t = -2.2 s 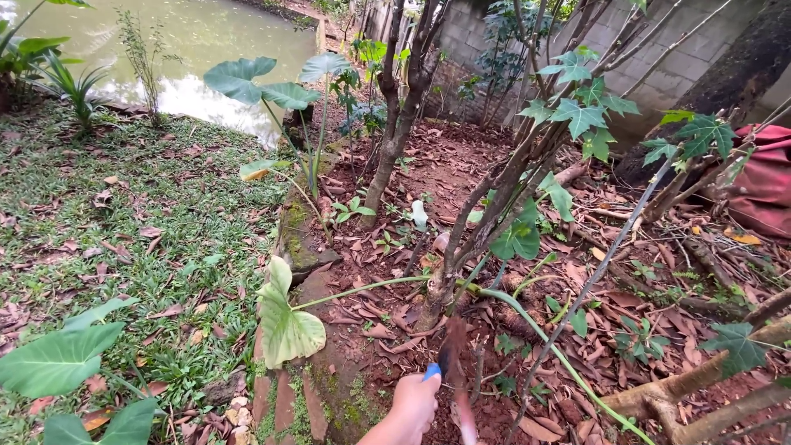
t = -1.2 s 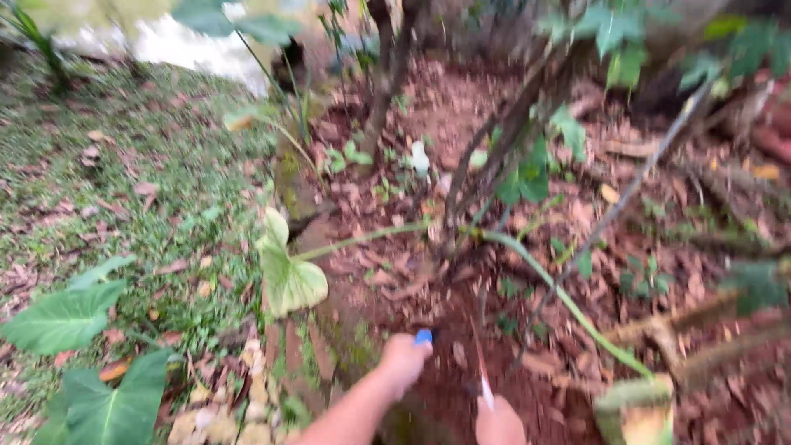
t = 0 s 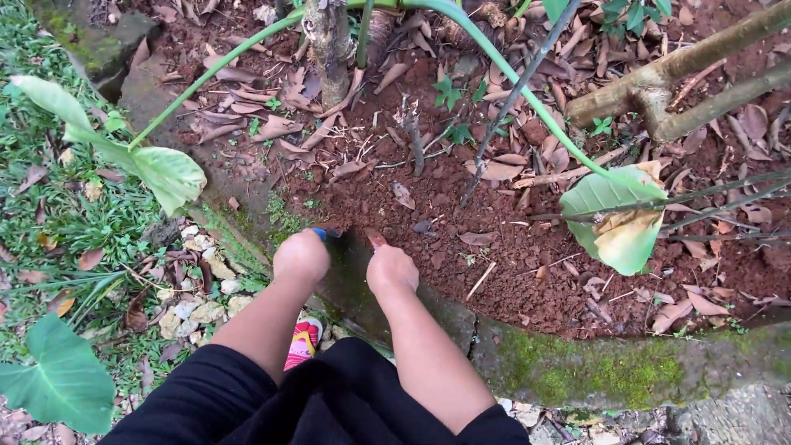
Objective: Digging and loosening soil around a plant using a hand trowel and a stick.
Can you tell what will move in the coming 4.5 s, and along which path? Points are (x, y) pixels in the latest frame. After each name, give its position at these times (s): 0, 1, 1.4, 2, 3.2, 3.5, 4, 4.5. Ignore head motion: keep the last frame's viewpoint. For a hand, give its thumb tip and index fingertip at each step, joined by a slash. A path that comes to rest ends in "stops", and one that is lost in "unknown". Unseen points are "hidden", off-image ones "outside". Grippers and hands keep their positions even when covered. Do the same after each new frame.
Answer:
blue-handled hand trowel: (329, 234) (296, 219) (292, 217) (309, 224) (356, 240) (364, 250) (385, 268) (387, 267)
rusty blade with white-pink handle: (377, 240) (339, 213) (377, 232) (439, 264) (412, 281) (462, 268) (423, 291) (425, 291)
left hand: (313, 248)/(312, 254) (287, 234)/(284, 237) (282, 230)/(280, 235) (300, 240)/(294, 239) (340, 249)/(345, 252) (356, 267)/(350, 255) (375, 279)/(372, 261) (377, 278)/(369, 259)
right hand: (382, 252)/(383, 265) (343, 225)/(348, 237) (334, 204)/(335, 213) (438, 280)/(439, 286) (411, 302)/(418, 301) (452, 298)/(459, 296) (419, 319)/(423, 322) (426, 312)/(429, 315)

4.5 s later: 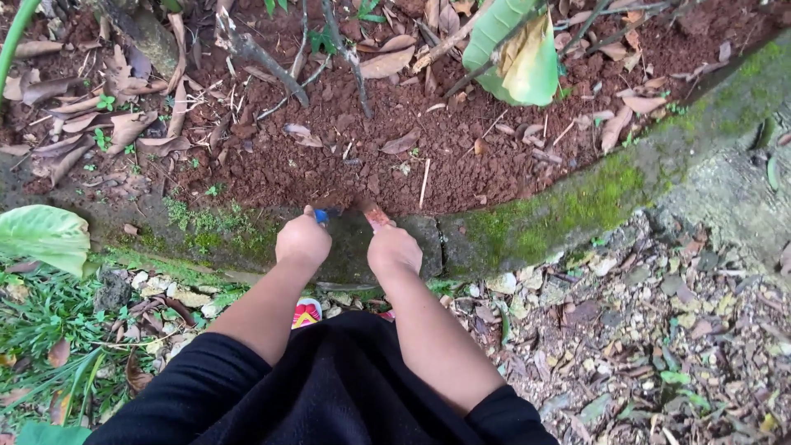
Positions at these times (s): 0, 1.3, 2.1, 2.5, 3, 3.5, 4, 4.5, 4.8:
blue-handled hand trowel: (328, 214) (338, 208) (293, 201) (293, 200) (283, 199) (286, 191) (291, 187) (286, 182) (284, 184)
rusty blade with white-pink handle: (376, 218) (398, 213) (389, 205) (375, 186) (367, 188) (378, 205) (365, 193) (370, 210) (410, 207)
left hand: (321, 228)/(307, 215) (332, 215)/(323, 211) (286, 213)/(277, 214) (291, 211)/(276, 202) (282, 210)/(267, 204) (285, 216)/(277, 198) (282, 204)/(274, 199) (276, 201)/(279, 207) (279, 208)/(281, 212)
right hand: (385, 236)/(392, 238) (406, 235)/(405, 245) (387, 237)/(396, 238) (378, 209)/(382, 219) (369, 206)/(370, 217) (389, 230)/(398, 233) (374, 214)/(374, 223) (371, 229)/(376, 239) (406, 238)/(411, 249)

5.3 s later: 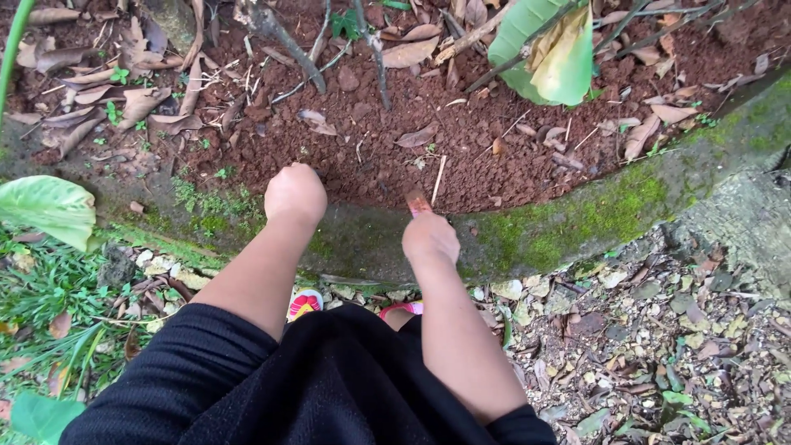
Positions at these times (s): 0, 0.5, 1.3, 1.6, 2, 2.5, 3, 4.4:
rusty blade with white-pink handle: (419, 204) (439, 214) (434, 206) (449, 206) (431, 204) (422, 182) (428, 205) (402, 178)
right hand: (421, 228)/(420, 237) (443, 238)/(438, 253) (430, 228)/(434, 235) (453, 230)/(444, 241) (428, 229)/(433, 234) (422, 199)/(421, 205) (425, 230)/(431, 235) (401, 201)/(404, 212)

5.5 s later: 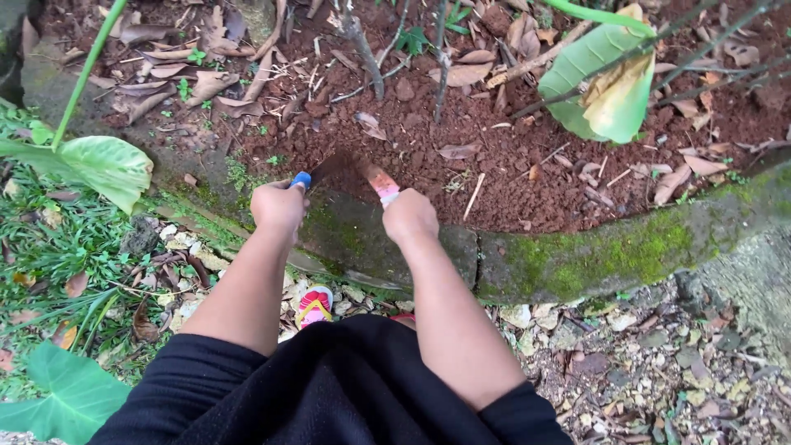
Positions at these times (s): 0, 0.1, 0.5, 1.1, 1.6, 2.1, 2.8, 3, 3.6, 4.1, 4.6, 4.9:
blue-handled hand trowel: (313, 174) (309, 172) (323, 162) (308, 162) (265, 155) (279, 153) (358, 199) (358, 207) (335, 213) (244, 184) (221, 175) (231, 144)
rusty blade with white-pink handle: (382, 184) (376, 184) (368, 174) (371, 186) (318, 156) (320, 157) (425, 171) (416, 180) (404, 194) (325, 176) (241, 128) (249, 137)
left hand: (296, 189)/(291, 188) (299, 187)/(292, 186) (316, 173)/(310, 173) (307, 181)/(301, 182) (263, 176)/(249, 162) (282, 170)/(280, 164) (360, 218)/(351, 218) (359, 226)/(369, 233) (350, 242)/(345, 237) (248, 202)/(258, 209) (223, 197)/(224, 191) (237, 168)/(237, 172)
right hand: (391, 212)/(398, 214) (383, 211)/(388, 212) (379, 200)/(379, 206) (375, 211)/(382, 216) (333, 188)/(338, 194) (325, 197)/(336, 198) (436, 202)/(432, 214) (429, 212)/(421, 224) (415, 222)/(414, 234) (328, 188)/(333, 199) (259, 165)/(272, 168) (267, 171)/(283, 173)

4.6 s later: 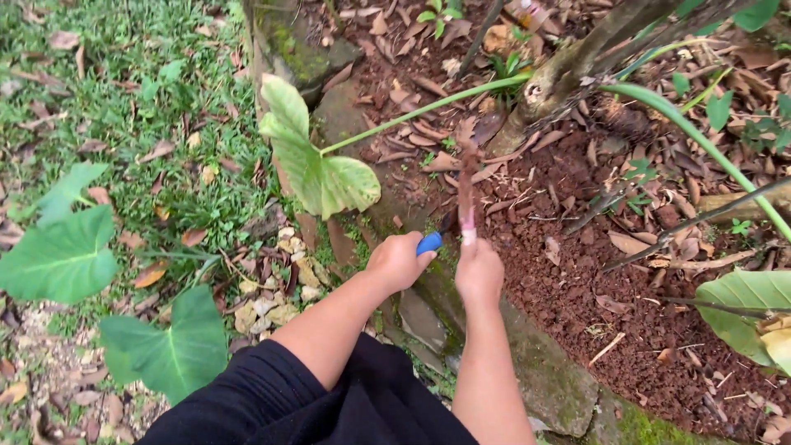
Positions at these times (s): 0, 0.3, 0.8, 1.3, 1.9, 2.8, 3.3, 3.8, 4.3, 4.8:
blue-handled hand trowel: (431, 235) (447, 215) (476, 205) (460, 180) (431, 174) (439, 111) (446, 162) (436, 161) (416, 150) (409, 190)
rusty blade with white-pink handle: (466, 210) (469, 219) (493, 247) (530, 247) (467, 157) (443, 234) (491, 169) (472, 159) (467, 218) (457, 239)
left hand: (428, 253)/(420, 246) (445, 236)/(433, 235) (470, 222)/(465, 244) (452, 197)/(449, 222) (415, 198)/(407, 191) (423, 135)/(418, 142) (427, 179)/(423, 178) (418, 183)/(416, 172) (406, 168)/(400, 171) (396, 203)/(390, 200)
right hand: (468, 244)/(465, 247) (475, 252)/(472, 256) (501, 279)/(494, 286) (521, 283)/(528, 284) (467, 197)/(471, 193) (435, 258)/(442, 258) (501, 197)/(472, 194) (482, 188)/(451, 198) (467, 246)/(450, 255) (447, 265)/(441, 274)

